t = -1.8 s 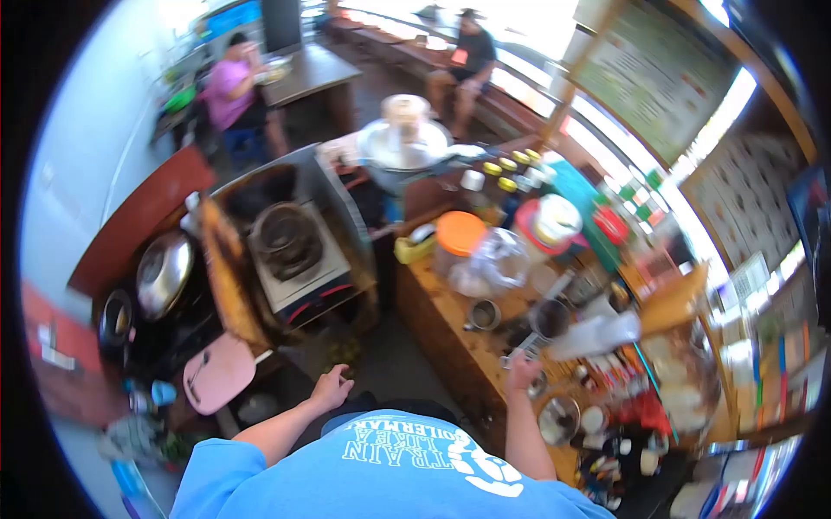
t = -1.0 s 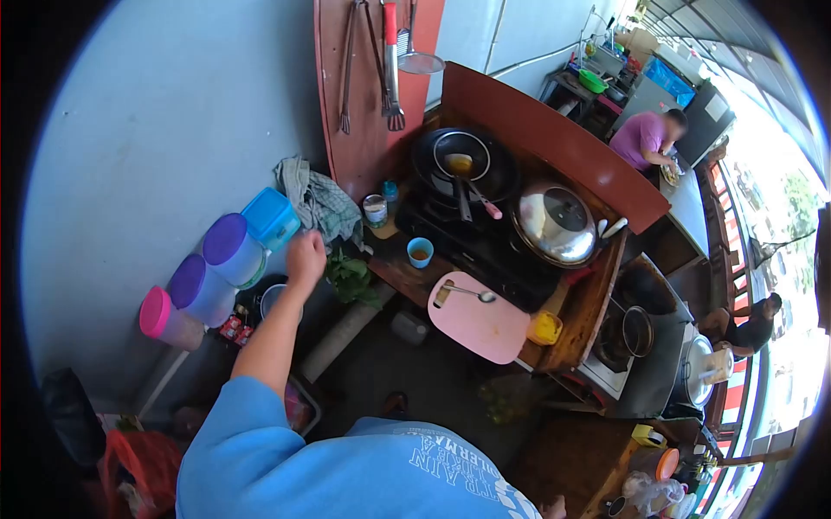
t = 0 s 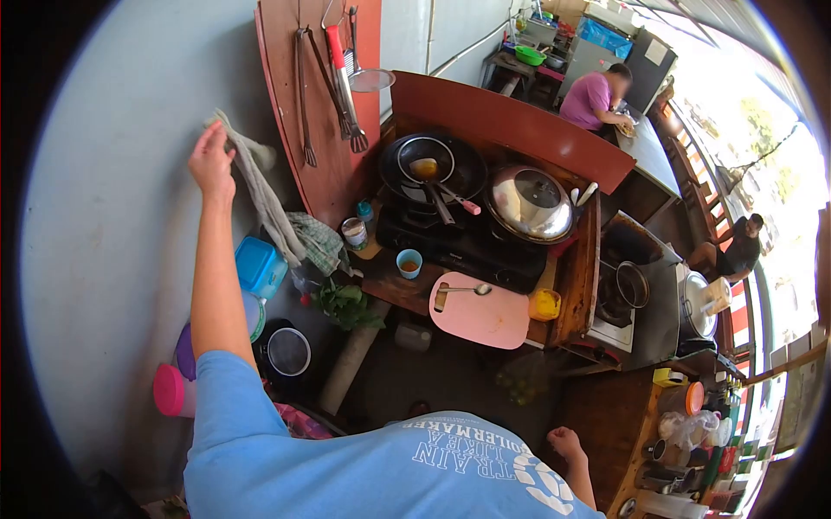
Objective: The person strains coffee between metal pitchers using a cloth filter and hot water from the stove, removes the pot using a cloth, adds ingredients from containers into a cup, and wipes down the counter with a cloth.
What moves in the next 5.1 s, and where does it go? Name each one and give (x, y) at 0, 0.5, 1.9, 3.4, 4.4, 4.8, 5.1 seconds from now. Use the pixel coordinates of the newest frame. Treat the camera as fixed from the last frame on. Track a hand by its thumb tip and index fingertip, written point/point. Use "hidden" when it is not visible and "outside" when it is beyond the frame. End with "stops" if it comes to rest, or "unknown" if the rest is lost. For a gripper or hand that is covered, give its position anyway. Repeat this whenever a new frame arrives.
grey-green cloth: (261, 192) (520, 295) (585, 258) (597, 256) (722, 406) (723, 436) (726, 442)
dark metal saucepan: (630, 285) (630, 285) (627, 290) (629, 281) (714, 434) (710, 458) (710, 462)
left hand: (221, 128)/(222, 121) (582, 379)/(604, 346) (613, 286)/(611, 267) (625, 270)/(616, 272) (735, 418)/(729, 412) (731, 447)/(728, 437) (730, 453)/(728, 444)
right hand: (549, 439)/(551, 439) (550, 407)/(574, 368) (648, 470)/(650, 463) (612, 469)/(609, 470) outside outside outside

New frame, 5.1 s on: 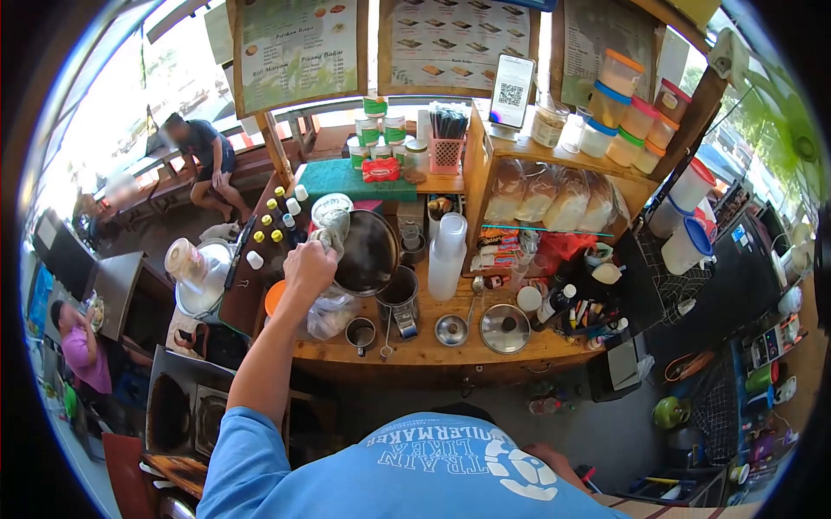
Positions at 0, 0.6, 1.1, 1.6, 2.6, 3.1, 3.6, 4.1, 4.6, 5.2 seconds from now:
grey-green cloth: (332, 227) (334, 220) (335, 220) (340, 220) (335, 222) (347, 226) (355, 236) (375, 259) (384, 259) (197, 350)
dark metal saucepan: (362, 253) (366, 245) (368, 242) (375, 243) (370, 242) (379, 247) (388, 250) (399, 252) (398, 254) (227, 335)
left hand: (331, 250)/(319, 255) (338, 244)/(326, 250) (341, 244)/(328, 247) (348, 247)/(334, 250) (341, 243)/(328, 249) (352, 251)/(340, 256) (359, 268)/(347, 265) (371, 294)/(363, 291) (368, 288)/(364, 285) (207, 370)/(209, 373)
right hand: (522, 452)/(523, 452) (523, 458)/(525, 459) (527, 454)/(528, 457) (532, 451)/(530, 454) (525, 449)/(524, 452) (520, 454)/(521, 456) (522, 453)/(522, 455) (522, 457)/(521, 459) (505, 390)/(502, 386) (448, 333)/(448, 324)

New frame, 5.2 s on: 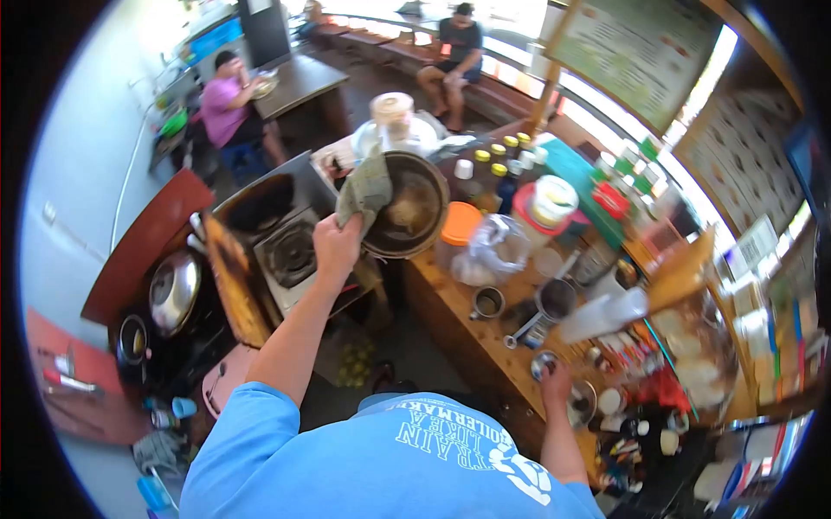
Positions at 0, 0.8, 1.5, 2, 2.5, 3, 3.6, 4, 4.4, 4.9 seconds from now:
grey-green cloth: (365, 191) (256, 225) (325, 239) (295, 274) (342, 300) (346, 307) (347, 309) (432, 359) (512, 357) (563, 363)
dark metal saucepan: (401, 205) (287, 238) stops
small steel kettle lid: (544, 367) (578, 348) (570, 323) (555, 298) (554, 288) (551, 291) stops
left hand: (359, 214)/(355, 218) (267, 248)/(266, 264) (344, 265)/(344, 261) (303, 304)/(303, 308) (327, 316)/(326, 312) (332, 321)/(331, 315) (335, 318)/(332, 313) (433, 360)/(435, 354) (509, 355)/(509, 347) (483, 317)/(488, 317)
right hand: (545, 369)/(552, 362) (588, 352)/(593, 358) (580, 324)/(589, 331) (571, 302)/(579, 304) (566, 286)/(571, 290) (556, 276)/(564, 285) (561, 279)/(564, 288) stops

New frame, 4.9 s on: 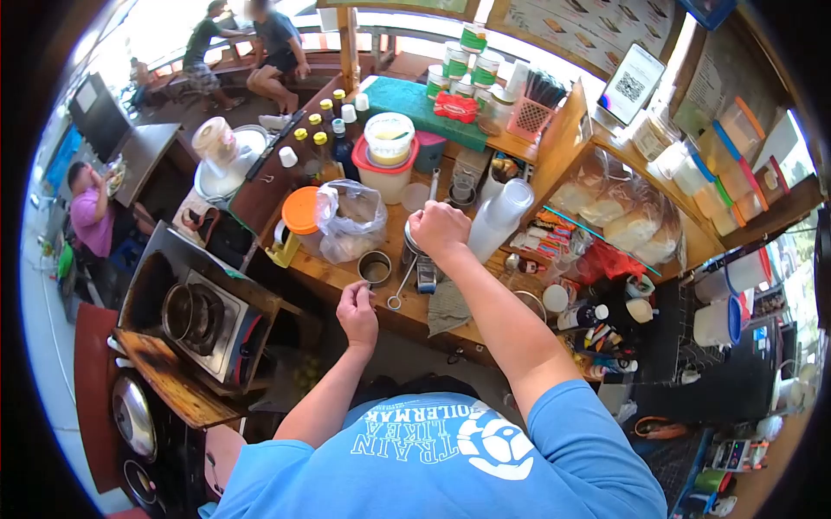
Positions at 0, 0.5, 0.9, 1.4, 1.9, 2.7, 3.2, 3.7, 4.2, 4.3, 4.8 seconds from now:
small steel kettle lid: (419, 234) (419, 234) (420, 231) (422, 227) (425, 232) (425, 230) (427, 229) (439, 227) (439, 205) (440, 218) (443, 235)
tall steel long-spouted kettle: (415, 254) (415, 254) (420, 252) (421, 249) (419, 253) (418, 252) (416, 254) (430, 253) (434, 235) (434, 239) (436, 249)
left hand: (366, 289)/(371, 285) (424, 283)/(428, 286) (432, 284)/(435, 289) (430, 286)/(437, 289) (445, 282)/(447, 284) (450, 285)/(449, 284) (452, 285)/(449, 289) (445, 218)/(424, 208) (452, 190)/(434, 191) (453, 205)/(435, 201) (461, 231)/(455, 221)
right hand: (421, 214)/(430, 216) (419, 213)/(429, 217) (421, 215)/(430, 217) (422, 211)/(433, 214) (418, 214)/(429, 217) (417, 212)/(426, 216) (415, 219)/(427, 213) (440, 279)/(433, 296) (451, 275)/(440, 283) stops

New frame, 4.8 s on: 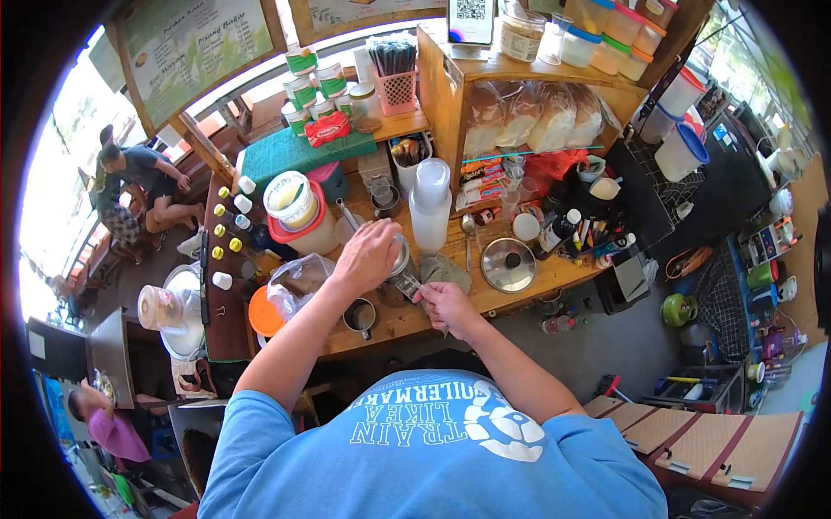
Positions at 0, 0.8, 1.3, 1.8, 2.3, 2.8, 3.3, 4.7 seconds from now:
small steel kettle lid: (393, 253) (382, 250) (382, 250) (383, 247) (383, 243) (367, 189) (318, 128) (287, 73)
tall steel long-spouted kettle: (396, 270) (387, 267) (387, 267) (391, 269) (391, 265) (374, 231) (333, 179) (302, 118)
left hand: (406, 245)/(394, 239) (407, 276)/(416, 265) outside unknown
right hand: (422, 286)/(418, 301) (422, 296)/(420, 283) (421, 294)/(411, 295) (420, 255)/(412, 259) (428, 252)/(422, 257) (430, 210)/(425, 215) (381, 135)/(384, 139) (332, 75)/(333, 71)

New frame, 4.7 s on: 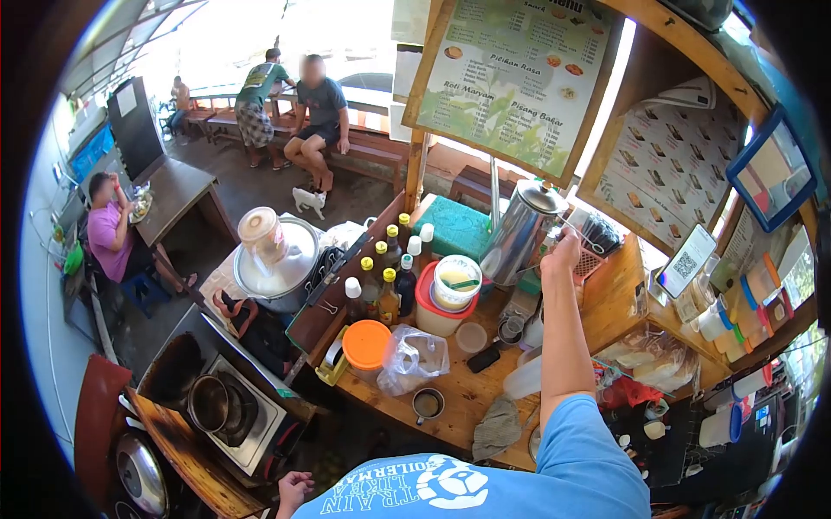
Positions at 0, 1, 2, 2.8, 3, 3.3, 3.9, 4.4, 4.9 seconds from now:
small steel kettle lid: (543, 196) (492, 163) (478, 161) stops
tall steel long-spouted kettle: (521, 236) (480, 203) (468, 198) stops
small black phone: (483, 359) (483, 359) (483, 359) (483, 359) (483, 359) (483, 359) (483, 359) (488, 372) (510, 410)
left hand: (306, 485)/(306, 479) (300, 505)/(298, 500) (318, 509)/(314, 503) (299, 492)/(297, 483) (273, 459)/(269, 440) (306, 421)/(310, 406) (403, 432)/(403, 424) (385, 433)/(387, 426) (368, 435)/(368, 427)
right hand: (567, 228)/(569, 225) (519, 186)/(516, 185) (512, 195)/(512, 193) (465, 387)/(465, 390) (453, 424)/(456, 424) (440, 433)/(443, 430) (468, 422)/(475, 416) (474, 387)/(476, 374) (514, 426)/(520, 411)

